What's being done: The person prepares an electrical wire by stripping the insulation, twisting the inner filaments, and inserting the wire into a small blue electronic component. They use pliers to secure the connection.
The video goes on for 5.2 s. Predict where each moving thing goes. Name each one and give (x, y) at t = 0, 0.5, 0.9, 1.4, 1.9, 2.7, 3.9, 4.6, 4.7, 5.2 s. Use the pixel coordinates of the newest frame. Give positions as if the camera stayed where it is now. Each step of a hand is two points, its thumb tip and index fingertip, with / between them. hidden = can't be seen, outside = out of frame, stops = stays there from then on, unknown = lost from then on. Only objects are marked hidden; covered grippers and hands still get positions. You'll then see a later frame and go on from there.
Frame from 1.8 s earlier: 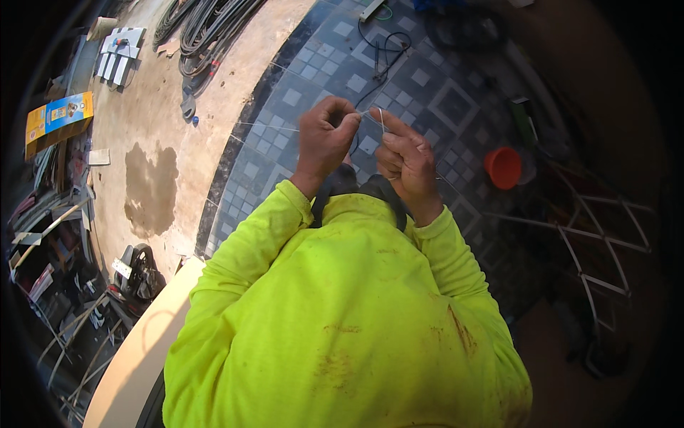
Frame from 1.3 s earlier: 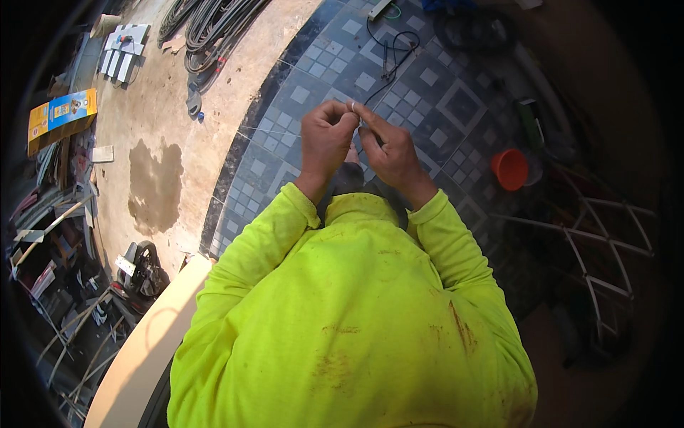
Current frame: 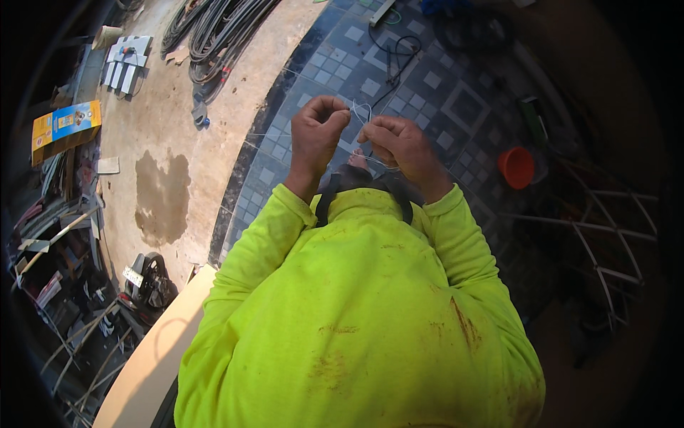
thin white wire: (361, 113) (382, 123) (369, 130) (348, 101) (335, 107) (334, 111) (346, 107) (406, 120) (416, 136) (393, 149)
left hand: (345, 111)/(345, 107) (365, 121)/(363, 119) (359, 122)/(356, 122) (344, 110)/(348, 108) (329, 107)/(330, 109) (334, 117)/(333, 121) (344, 109)/(343, 114) (337, 113)/(338, 119) (345, 125)/(345, 131) (363, 143)/(362, 138)
right hand: (369, 131)/(363, 143) (412, 128)/(405, 117) (380, 136)/(369, 135) (354, 113)/(350, 95) (342, 119)/(346, 111) (349, 112)/(352, 103) (353, 108)/(347, 114) (550, 131)/(546, 131) (565, 145)/(562, 147) (458, 142)/(461, 128)

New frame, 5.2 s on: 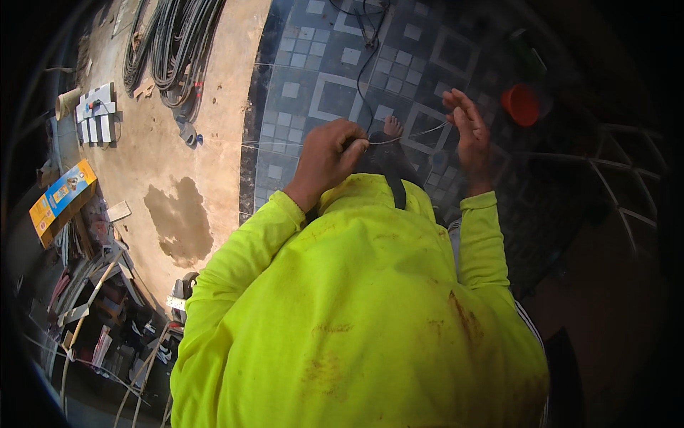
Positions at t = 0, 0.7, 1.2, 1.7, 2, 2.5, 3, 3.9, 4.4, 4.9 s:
thin white wire: (395, 139) (328, 138) (305, 125) (277, 118) (262, 113) (253, 120) (249, 125) (248, 125) (257, 126) (260, 127)
left hand: (362, 143)/(360, 139) (291, 137)/(289, 135) (289, 133)/(288, 132) (270, 118)/(268, 116) (260, 116)/(260, 115) (252, 122)/(254, 122) (247, 129)/(248, 129) (250, 129)/(253, 130) (255, 130)/(259, 131) (259, 132)/(261, 132)
right hand: (461, 113)/(461, 95) (390, 139)/(387, 135) (329, 122)/(323, 114) (287, 118)/(280, 122) (263, 119)/(257, 112) (256, 123)/(253, 115) (256, 123)/(256, 117) (251, 126)/(251, 122) (258, 129)/(260, 125) (258, 129)/(260, 130)

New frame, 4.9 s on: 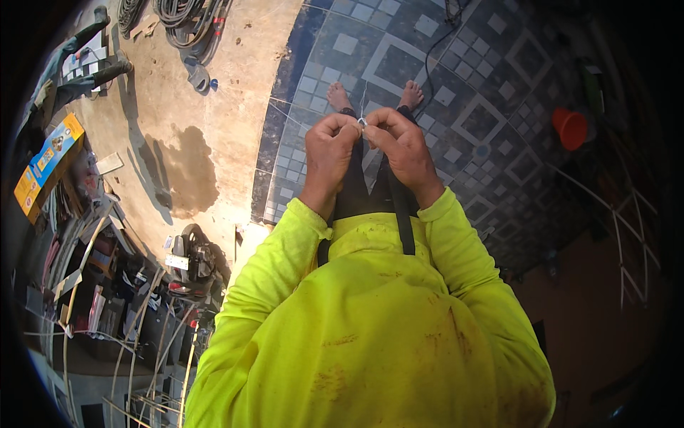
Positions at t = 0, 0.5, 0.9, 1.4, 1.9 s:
thin white wire: (362, 122) (360, 126) (364, 127) (389, 133) (447, 160)
left hand: (355, 126)/(358, 126) (354, 128)/(356, 131) (353, 132)/(355, 135) (331, 135)/(334, 140) (359, 159)/(357, 164)
right hand: (367, 130)/(364, 129) (367, 132)/(369, 129) (380, 125)/(387, 113) (521, 130)/(519, 104) (595, 172)/(597, 161)

